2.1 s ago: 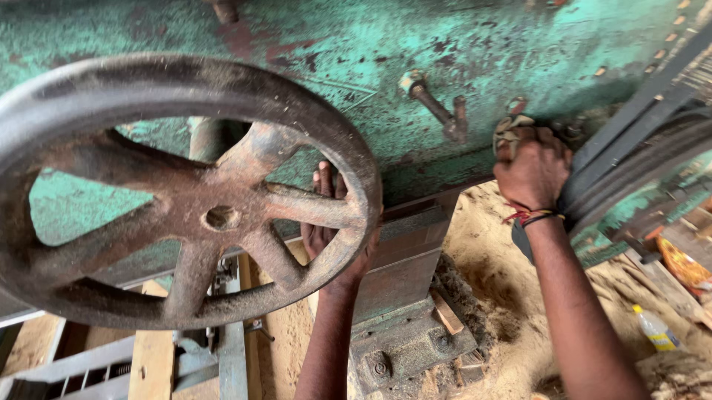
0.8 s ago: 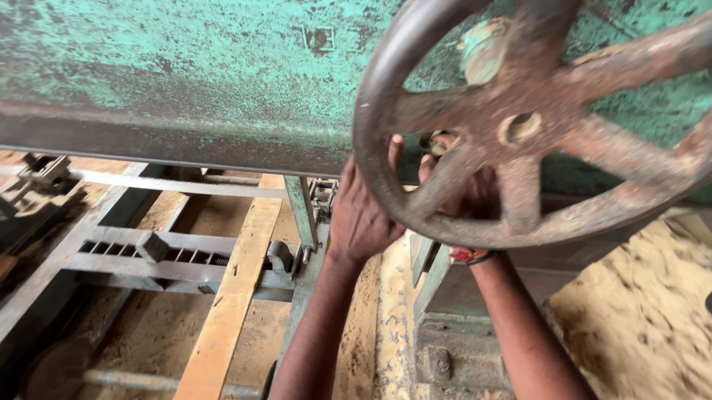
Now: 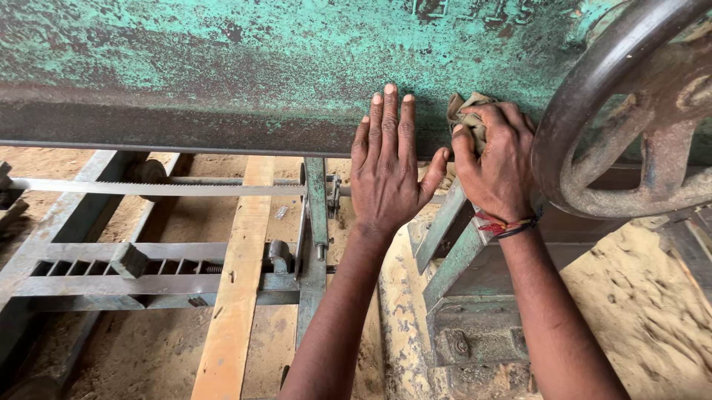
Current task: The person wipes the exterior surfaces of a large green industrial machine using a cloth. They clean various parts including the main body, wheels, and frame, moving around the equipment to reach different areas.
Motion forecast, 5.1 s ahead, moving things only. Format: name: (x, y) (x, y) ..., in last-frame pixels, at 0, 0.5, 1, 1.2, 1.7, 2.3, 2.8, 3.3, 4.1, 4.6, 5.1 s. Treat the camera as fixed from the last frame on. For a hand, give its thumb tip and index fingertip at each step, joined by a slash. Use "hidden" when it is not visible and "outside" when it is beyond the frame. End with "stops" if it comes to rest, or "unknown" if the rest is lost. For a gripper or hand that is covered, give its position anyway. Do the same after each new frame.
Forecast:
crumpled olive-khaki cloth rag: (472, 120) (474, 117) (474, 117) (459, 108) (380, 121) (526, 117) (488, 108) (345, 107) (638, 131) (455, 135) (493, 179)
left hand: (443, 148)/(402, 95) (448, 145)/(408, 93) (450, 144)/(409, 92) (447, 144)/(413, 88) (385, 168)/(361, 121) (392, 155)/(358, 105) (386, 155)/(346, 104) (346, 158)/(310, 104) (396, 166)/(377, 109) (457, 181)/(449, 140) (374, 176)/(354, 127)
right hand: (462, 129)/(469, 115) (468, 123)/(471, 113) (471, 123)/(472, 112) (457, 117)/(460, 102) (371, 132)/(375, 114) (534, 121)/(534, 106) (478, 118)/(499, 88) (341, 126)/(352, 96) (614, 119)/(636, 123) (450, 149)/(476, 119) (497, 174)/(511, 164)

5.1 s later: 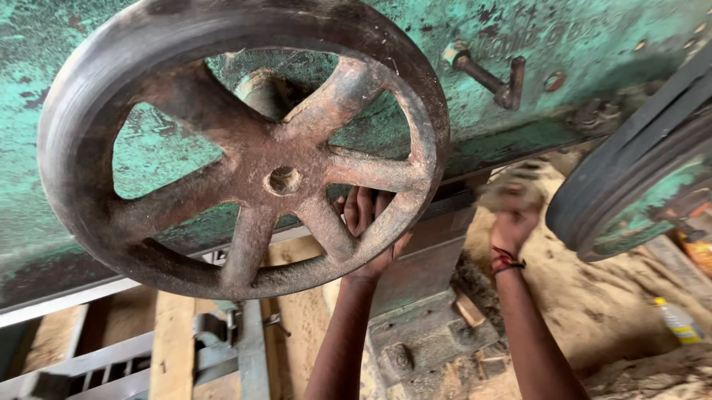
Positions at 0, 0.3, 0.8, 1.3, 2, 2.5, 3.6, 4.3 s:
crumpled olive-khaki cloth rag: (513, 192) (457, 215) (454, 251) (591, 222) (610, 257) (537, 303) (540, 275) (649, 203)
left hand: (414, 222)/(382, 179) (419, 226)/(380, 192) (395, 220)/(362, 181) (377, 228)/(340, 196) (514, 235)/(459, 196) (506, 254)/(459, 213) (485, 254)/(473, 222) (487, 249)/(467, 222)
right hand: (517, 188)/(526, 175) (431, 225)/(440, 220) (457, 249)/(462, 239) (618, 210)/(622, 210) (602, 281)/(618, 253) (520, 312)/(527, 295) (568, 261)/(530, 262) (661, 217)/(671, 212)

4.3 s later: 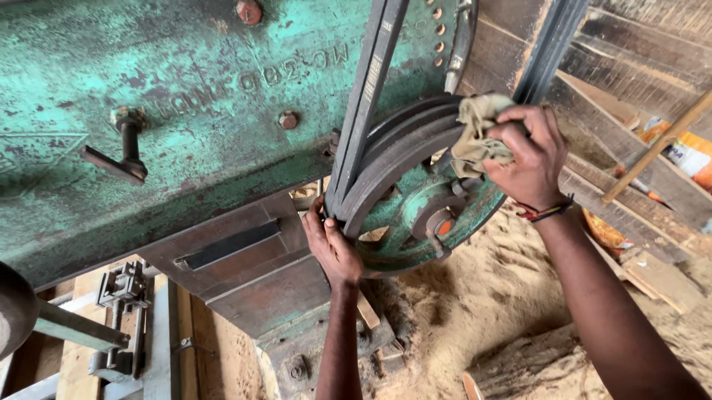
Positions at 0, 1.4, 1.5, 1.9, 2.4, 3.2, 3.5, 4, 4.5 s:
crumpled olive-khaki cloth rag: (482, 133) (408, 143) (379, 168) (457, 148) (496, 226) (424, 148) (368, 208) (385, 276) (546, 176)
left hand: (328, 218)/(321, 196) (328, 219)/(323, 199) (328, 218)/(324, 198) (323, 219)/(319, 199) (325, 219)/(323, 196) (326, 209)/(332, 197) (306, 213)/(340, 196) (317, 220)/(330, 203) (320, 217)/(326, 201)
right hand: (496, 143)/(498, 137) (401, 141)/(419, 144) (360, 171)/(378, 176) (461, 159)/(468, 151) (498, 218)/(506, 210) (433, 148)/(444, 135) (364, 220)/(376, 207) (384, 291)/(381, 276) (537, 187)/(533, 183)

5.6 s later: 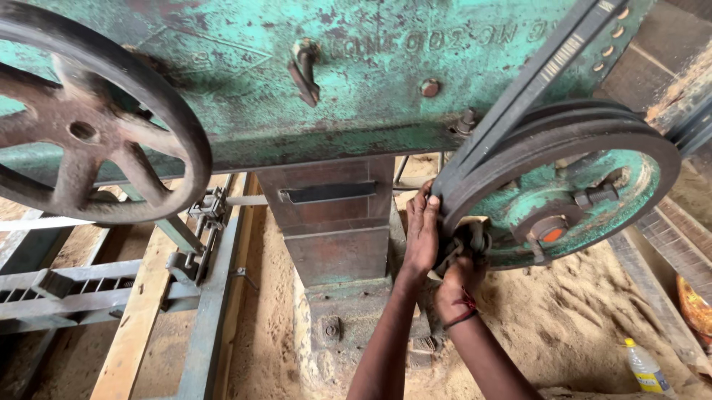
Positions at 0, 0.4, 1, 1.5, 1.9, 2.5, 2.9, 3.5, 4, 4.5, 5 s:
crumpled olive-khaki cloth rag: (465, 242) (514, 166) (459, 116) (392, 136) (388, 120) (389, 118) (370, 139) outside outside outside outside
left hand: (433, 199)/(430, 182) (407, 191)/(433, 184) (412, 164)/(390, 131) (410, 172)/(390, 135) (402, 170)/(382, 137) (414, 181)/(381, 147) (437, 263)/(397, 250) outside outside outside outside
right hand: (463, 243)/(477, 234) (502, 173)/(532, 154) (438, 129)/(449, 112) (399, 155)/(404, 136) (403, 130)/(403, 123) (370, 139)/(378, 119) (368, 141)/(371, 129) outside outside outside outside

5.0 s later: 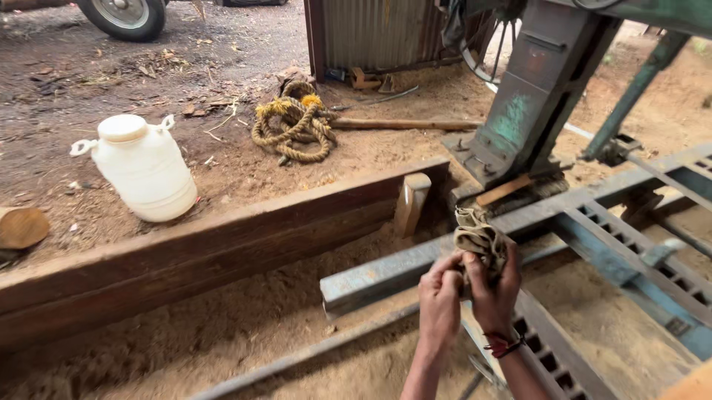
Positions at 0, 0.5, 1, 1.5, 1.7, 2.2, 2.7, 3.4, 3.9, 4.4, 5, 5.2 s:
crumpled olive-khaki cloth rag: (479, 244) (407, 193) (370, 137) (381, 103) (400, 96) (451, 83) (581, 65) (572, 54) (568, 48) (507, 36) (492, 31) (500, 29)
left hand: (454, 270)/(469, 253) (390, 204)/(389, 207) (364, 144)/(364, 147) (380, 110)/(380, 113) (393, 99)/(402, 108) (438, 78)/(444, 92) (501, 48)/(505, 35) (541, 45)/(544, 28) (517, 43)/(519, 25) (483, 42)/(480, 25) (481, 34)/(473, 34) (478, 36)/(471, 37)
right hand: (471, 254)/(486, 236) (402, 194)/(412, 183) (364, 142)/(375, 135) (365, 105)/(386, 97) (388, 102)/(407, 96) (442, 87)/(455, 82) (571, 70)/(589, 62) outside (561, 52)/(575, 56) (497, 41)/(511, 37) (483, 44)/(488, 32) (498, 42)/(494, 29)

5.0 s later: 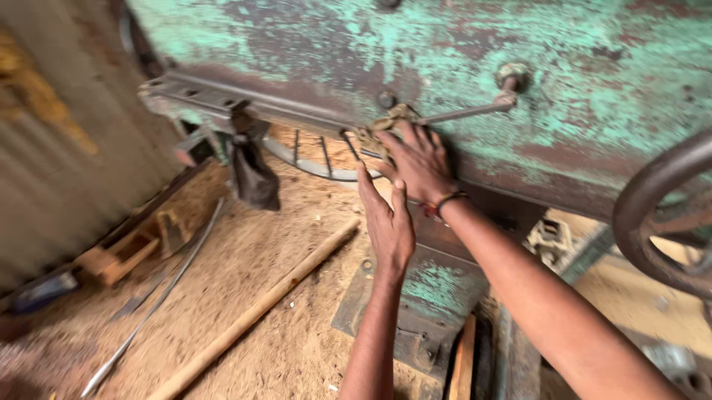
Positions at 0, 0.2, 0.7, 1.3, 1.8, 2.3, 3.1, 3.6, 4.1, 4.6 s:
crumpled olive-khaki cloth rag: (389, 131) (405, 123) (408, 137) (423, 144) (442, 158) (429, 151) (416, 167) (354, 127) (297, 107) (263, 98)
left hand: (398, 181)/(360, 164) (393, 186)/(359, 171) (384, 176)/(355, 162) (343, 144)/(329, 133) outside outside (152, 7)/(144, 8) (225, 104)/(223, 85) (207, 96)/(216, 69) (194, 74)/(216, 76)
right hand: (383, 167)/(380, 133) (412, 153)/(391, 125) (417, 162)/(401, 139) (437, 186)/(418, 143) (447, 192)/(444, 153) (427, 182)/(437, 139) (391, 166)/(443, 153) (343, 126)/(356, 129) (291, 104)/(303, 109) (240, 100)/(256, 92)

